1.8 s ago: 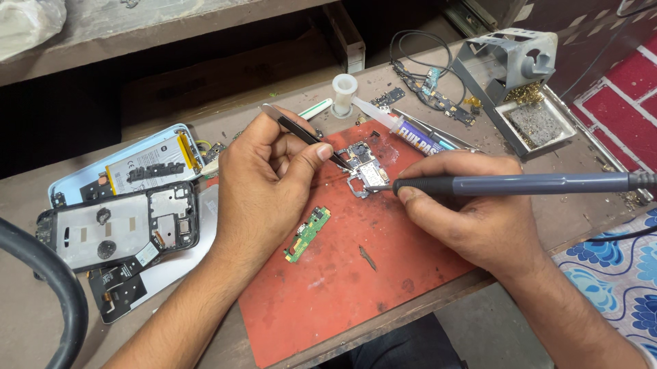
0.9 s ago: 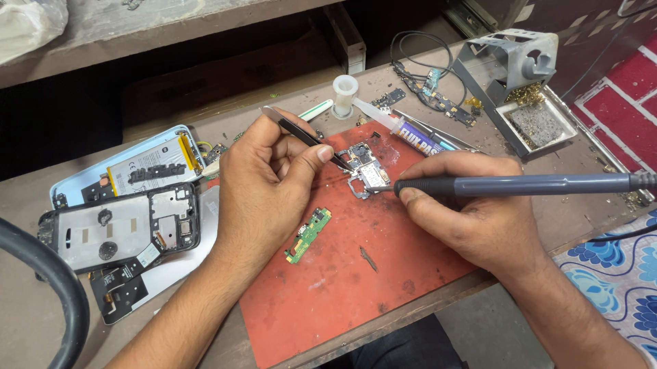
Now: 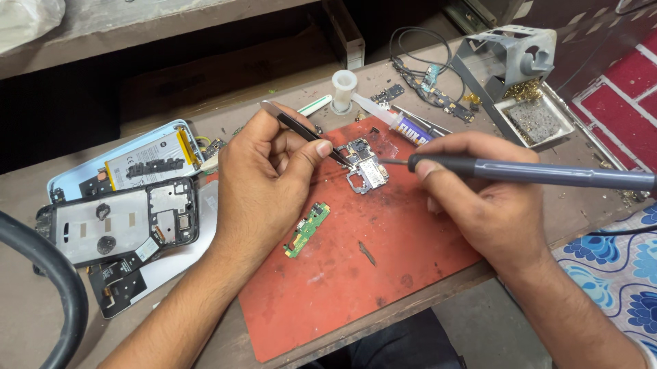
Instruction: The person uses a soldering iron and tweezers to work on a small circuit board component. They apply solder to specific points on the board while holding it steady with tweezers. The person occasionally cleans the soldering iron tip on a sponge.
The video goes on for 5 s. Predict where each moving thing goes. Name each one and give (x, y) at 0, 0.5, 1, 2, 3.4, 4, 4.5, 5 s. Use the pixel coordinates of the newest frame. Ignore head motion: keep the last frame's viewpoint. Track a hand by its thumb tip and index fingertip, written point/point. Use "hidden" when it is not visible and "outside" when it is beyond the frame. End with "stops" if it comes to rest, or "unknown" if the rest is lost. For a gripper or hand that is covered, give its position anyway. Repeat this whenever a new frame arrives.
blue-grey soldering iron: (518, 172) (519, 171) (514, 168) (506, 155) (480, 91) stops
right hand: (424, 165)/(419, 156) (425, 164)/(421, 150) (420, 163)/(418, 150) (416, 165)/(408, 148) (396, 144)/(390, 131) stops

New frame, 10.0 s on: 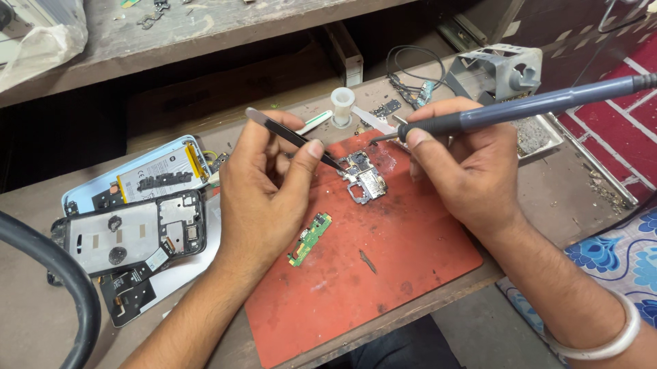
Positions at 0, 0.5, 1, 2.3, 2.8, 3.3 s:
blue-grey soldering iron: (508, 112) (540, 155) (541, 162) (542, 166) (545, 166) (540, 180)
black metal tweezers: (296, 139) (328, 158) (364, 155) (337, 98) (324, 88) hidden
phone motherboard with silver shields: (362, 178) (362, 178) (366, 175) (340, 125) (319, 117) hidden
left hand: (314, 147)/(301, 135) (346, 169)/(341, 151) (380, 199)/(362, 146) (358, 141)/(329, 96) (349, 126)/(327, 84) (408, 125)/(431, 115)
right hand: (415, 135)/(414, 124) (457, 163)/(451, 149) (454, 170)/(449, 159) (454, 174)/(451, 163) (459, 172)/(453, 158) (457, 201)/(447, 185)

